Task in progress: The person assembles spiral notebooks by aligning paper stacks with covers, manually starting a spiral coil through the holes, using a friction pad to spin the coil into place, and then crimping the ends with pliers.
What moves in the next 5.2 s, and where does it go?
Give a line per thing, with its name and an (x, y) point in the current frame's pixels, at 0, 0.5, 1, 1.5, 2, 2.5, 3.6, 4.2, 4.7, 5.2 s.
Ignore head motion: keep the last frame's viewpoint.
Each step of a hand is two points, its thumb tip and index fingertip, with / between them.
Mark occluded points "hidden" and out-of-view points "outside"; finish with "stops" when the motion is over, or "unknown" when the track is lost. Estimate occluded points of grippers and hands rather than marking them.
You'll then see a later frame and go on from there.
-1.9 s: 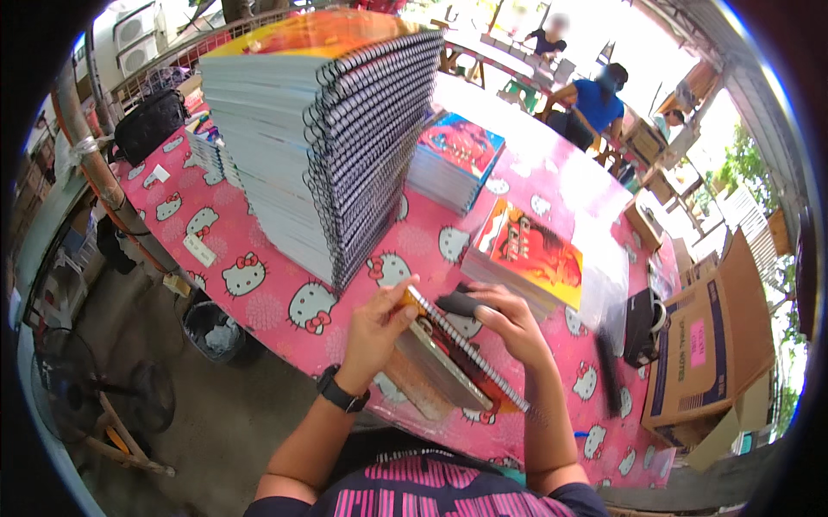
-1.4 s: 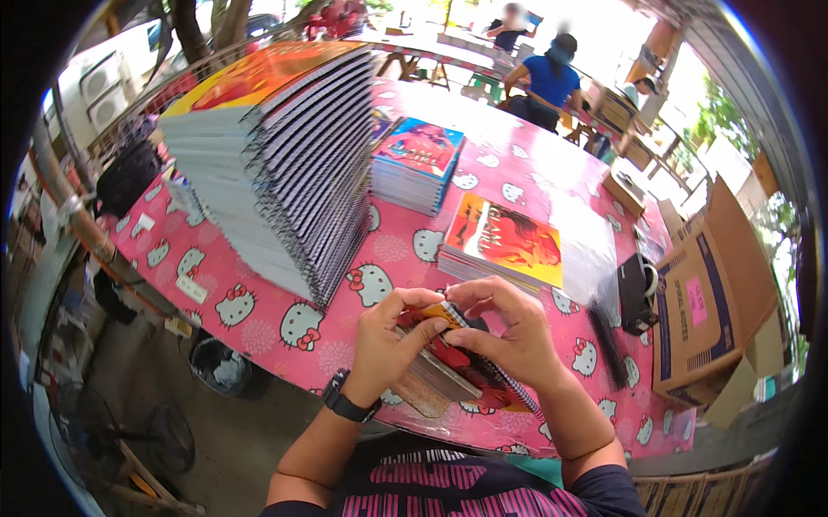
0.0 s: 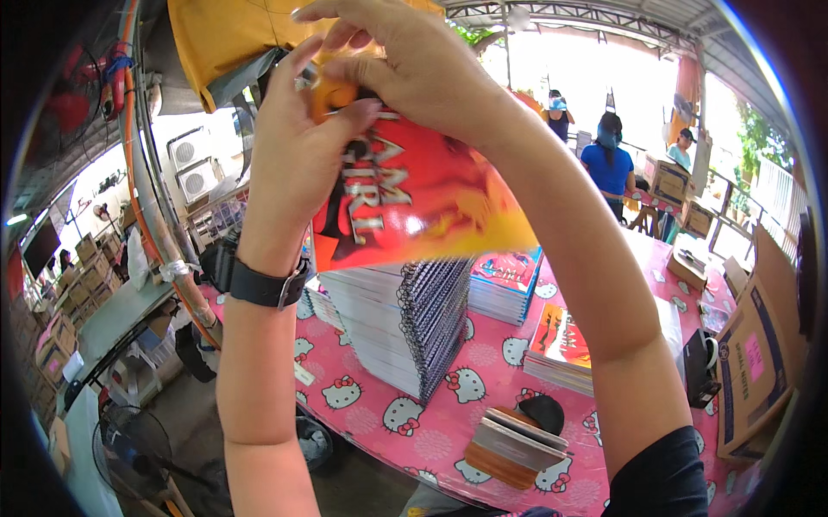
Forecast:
red and yellow Glam Girl notebook: (414, 181) (390, 215) (392, 214) (407, 212) stops
red and yellow Glam Girl notebook: (565, 336) (565, 336) (565, 336) (603, 333) (547, 400) (534, 410) (522, 424) (511, 420) stops
black friction pad: (541, 412) (541, 412) (541, 412) (541, 412) (541, 412) (541, 412) (541, 412) (541, 412) (544, 407) (559, 422)
left hand: (357, 109)/(319, 54) (318, 204)/(326, 208) (299, 217)/(293, 201) (453, 392)/(442, 362) (490, 391)/(488, 373) (489, 395)/(487, 379) (558, 447)/(540, 403) (569, 447)/(574, 420) (569, 451)/(570, 439) (567, 447)/(563, 440)
right hand: (344, 62)/(331, 0) (447, 170)/(446, 172) (464, 194)/(467, 184) (609, 321)/(615, 307) (596, 422)/(609, 392) (570, 450)/(577, 437) (643, 420)/(641, 403) (581, 453)/(580, 438) (556, 418)/(550, 398) (554, 425)/(563, 403)

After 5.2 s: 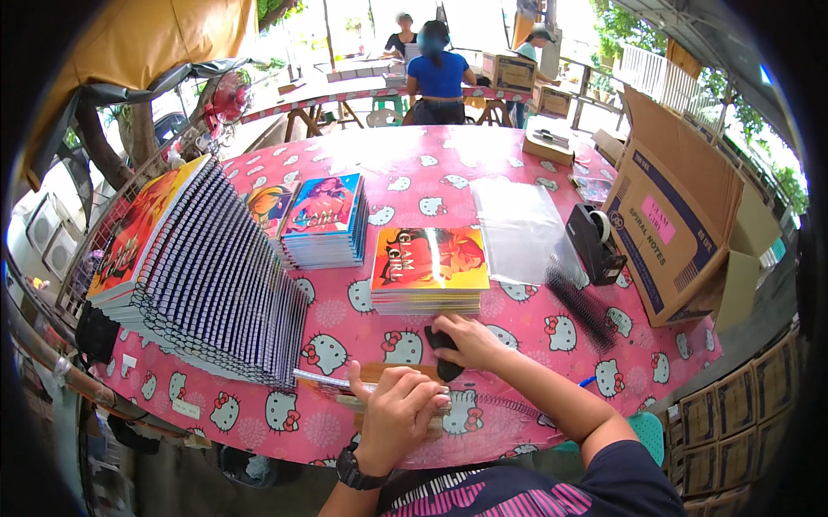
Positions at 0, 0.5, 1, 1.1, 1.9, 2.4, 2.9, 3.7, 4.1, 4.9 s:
red and yellow Glam Girl notebook: (362, 389) (359, 387) (387, 396) (385, 397) (374, 393) (376, 397) (382, 399) (390, 392) (404, 390) (400, 397)
black friction pad: (444, 353) (456, 349) (452, 387) (447, 370) (427, 385) (412, 390) (391, 386) (364, 356) (404, 354) (376, 357)
black spiral coil: (498, 402) (498, 403) (486, 407) (478, 405) (461, 392) (449, 398) (421, 402) (404, 394) (405, 389) (435, 401)
left hand: (446, 396)/(440, 389) (445, 402)/(431, 372) (419, 408)/(399, 392) (421, 408)/(398, 385) (371, 397)/(317, 358) (331, 389)/(313, 371) (336, 393)/(323, 379) (314, 390)/(319, 377) (335, 385)/(333, 370) (376, 385)/(369, 381)
right hand: (438, 359)/(438, 332) (457, 375)/(451, 340) (457, 396)/(442, 374) (450, 391)/(439, 371) (432, 390)/(405, 377) (415, 394)/(390, 377) (393, 395)/(363, 361) (356, 382)/(341, 351) (388, 375)/(370, 332) (384, 388)/(366, 362)

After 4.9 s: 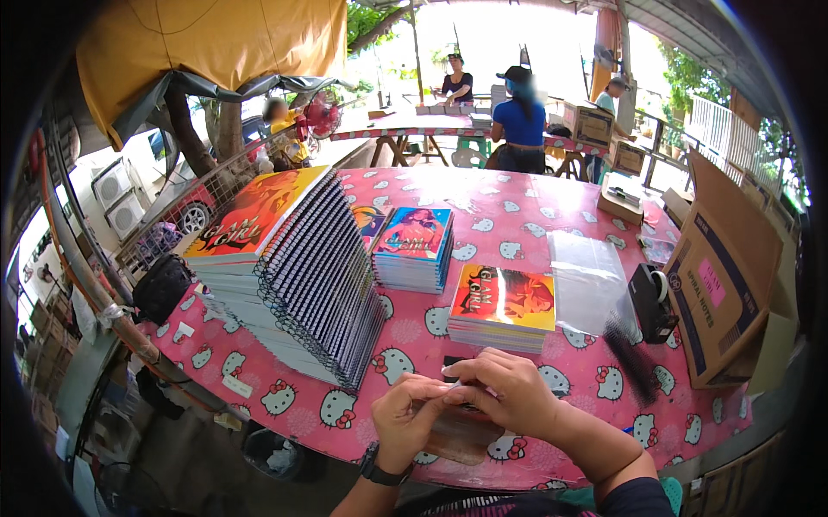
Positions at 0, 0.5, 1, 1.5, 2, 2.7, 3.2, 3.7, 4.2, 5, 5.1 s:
red and yellow Glam Girl notebook: (472, 403) (458, 385) (243, 192) (260, 210) stops
red and yellow Glam Girl notebook: (505, 296) (505, 296) (505, 296) (505, 296) (502, 300) (481, 371) (480, 396) (444, 403) (449, 402) (457, 400) (456, 402)
black spiral coil: (501, 411) (531, 417) (302, 222) (298, 216) (292, 211) (292, 211) hidden hidden hidden hidden hidden
left hand: (447, 394)/(443, 389) (430, 369)/(404, 345) (183, 219)/(176, 209) (178, 228)/(194, 219) (279, 450)/(285, 420) (433, 384)/(424, 361) (420, 393)/(414, 372) (398, 397)/(394, 372) (393, 382)/(400, 373) (494, 420)/(467, 372) (504, 423)/(480, 376)
right hand: (459, 394)/(449, 368) (470, 369)/(465, 325) (333, 120)/(336, 121) (329, 150)/(327, 150) (517, 280)/(519, 272) (535, 382)/(557, 334) (508, 430)/(511, 417) (514, 409)/(514, 387) (618, 357)/(628, 342) (637, 340)/(639, 335) (639, 338)/(639, 330)

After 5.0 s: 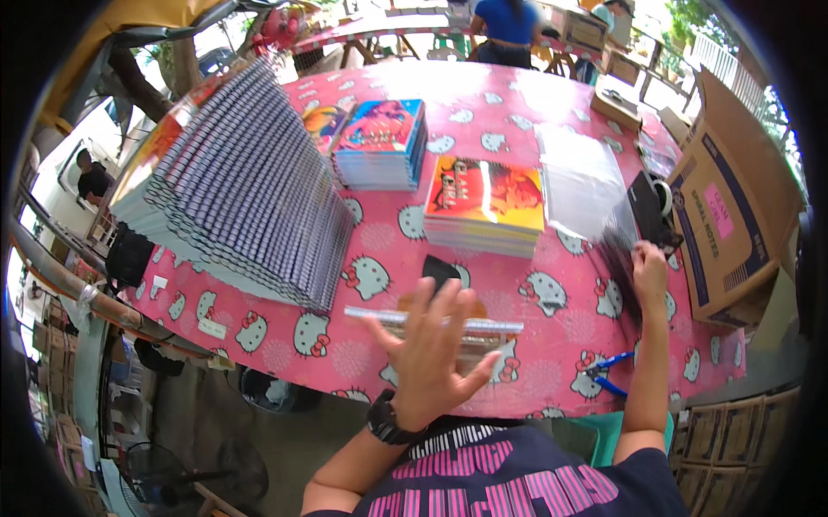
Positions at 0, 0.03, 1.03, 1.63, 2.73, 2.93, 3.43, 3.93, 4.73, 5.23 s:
red and yellow Glam Girl notebook: (433, 322) (433, 323) (416, 317) (419, 327) (417, 325) (423, 326) (422, 326) (427, 334) (414, 329) (419, 325)
black friction pad: (440, 271) (440, 271) (440, 271) (440, 271) (517, 306) (510, 305) (501, 295) (481, 311) (423, 302) (405, 287)
black spiral coil: (627, 258) (628, 259) (545, 321) (545, 352) (540, 355) (531, 348) (527, 346) (514, 347) (468, 341) (433, 329)
left hand: (479, 345)/(441, 288) (492, 348)/(459, 292) (511, 337)/(508, 320) (510, 351)/(512, 336) (498, 347)/(490, 320) (480, 349)/(474, 311) (460, 347)/(451, 296) (435, 344)/(425, 292) (364, 319)/(344, 288) (347, 308)/(346, 287)
right hand: (636, 253)/(638, 248) (639, 252)/(639, 243) (531, 334)/(530, 317) (527, 316)/(511, 296) (559, 310)/(512, 308) (529, 336)/(504, 317) (500, 317)/(493, 294) (486, 326)/(465, 310) (443, 326)/(426, 308) (417, 320)/(403, 299)

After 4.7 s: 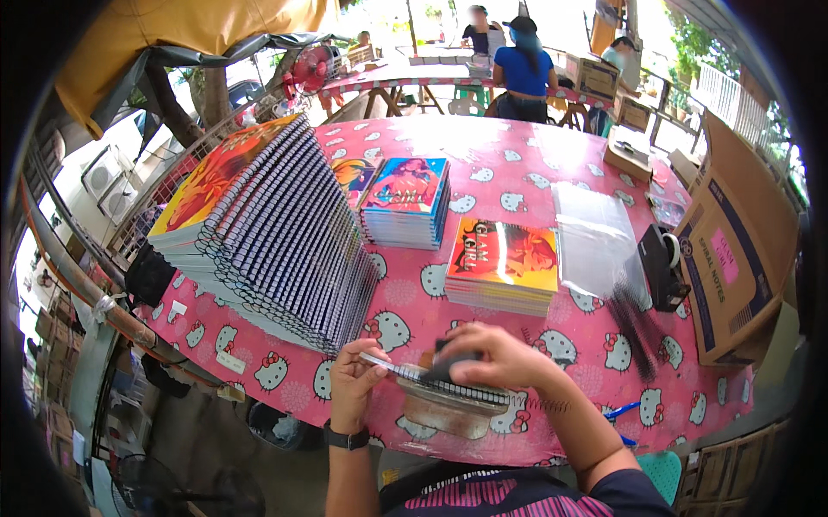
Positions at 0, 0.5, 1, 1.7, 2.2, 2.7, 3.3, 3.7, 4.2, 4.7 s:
red and yellow Glam Girl notebook: (436, 383) (441, 379) (449, 378) (457, 402) (459, 403) (233, 395) (169, 149) (210, 185) (225, 172) (212, 176)
black friction pad: (449, 361) (435, 346) (443, 340) (468, 345) stops
black spiral coil: (485, 396) (453, 383) (451, 374) (467, 382) (459, 369) (434, 326) (110, 149) hidden hidden hidden
left hand: (388, 370)/(371, 341) (372, 359)/(372, 339) (382, 358)/(382, 336) (450, 382)/(445, 372) (455, 379)/(443, 358) (349, 419)/(318, 343) (102, 224)/(91, 211) (146, 203)/(166, 198) (154, 205)/(169, 190) (271, 450)/(273, 432)
right hand: (464, 382)/(447, 363) (439, 374)/(426, 355) (443, 360)/(437, 337) (455, 392)/(453, 368) (464, 379)/(449, 361) (375, 212)/(321, 150) (330, 70)/(320, 76) (294, 99)/(294, 108) (300, 96)/(297, 109) (518, 243)/(524, 231)

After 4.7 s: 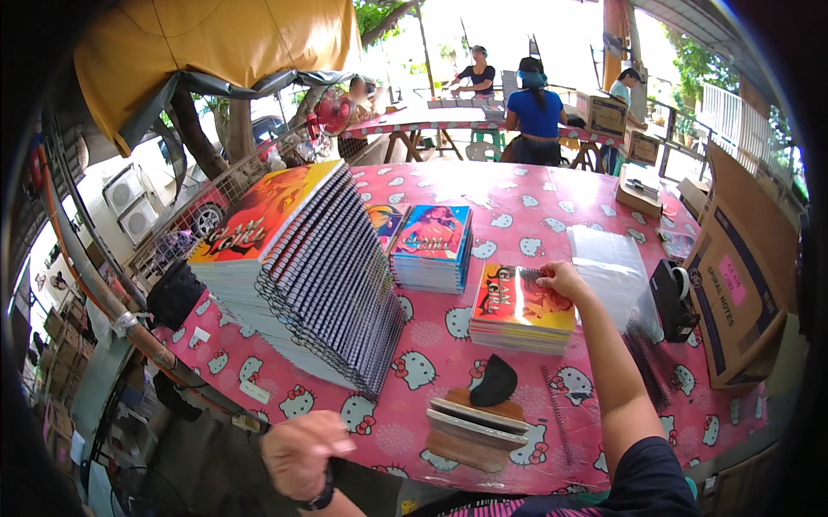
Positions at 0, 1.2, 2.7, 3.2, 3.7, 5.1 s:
red and yellow Glam Girl notebook: (524, 299) (479, 397) (475, 415) (471, 414) (459, 407) (455, 407)
black spiral coil: hidden hidden hidden (643, 366) (561, 411) (544, 424)
left hand: (312, 468)/(316, 452) (414, 396)/(411, 379) (411, 392)/(411, 381) (543, 441)/(534, 407) (525, 428)/(529, 404) (525, 431)/(527, 425)
right hand: (539, 284)/(544, 272) (517, 436)/(520, 415) (627, 364)/(635, 351) (645, 365)/(642, 332) (559, 413)/(547, 402) (543, 443)/(537, 406)

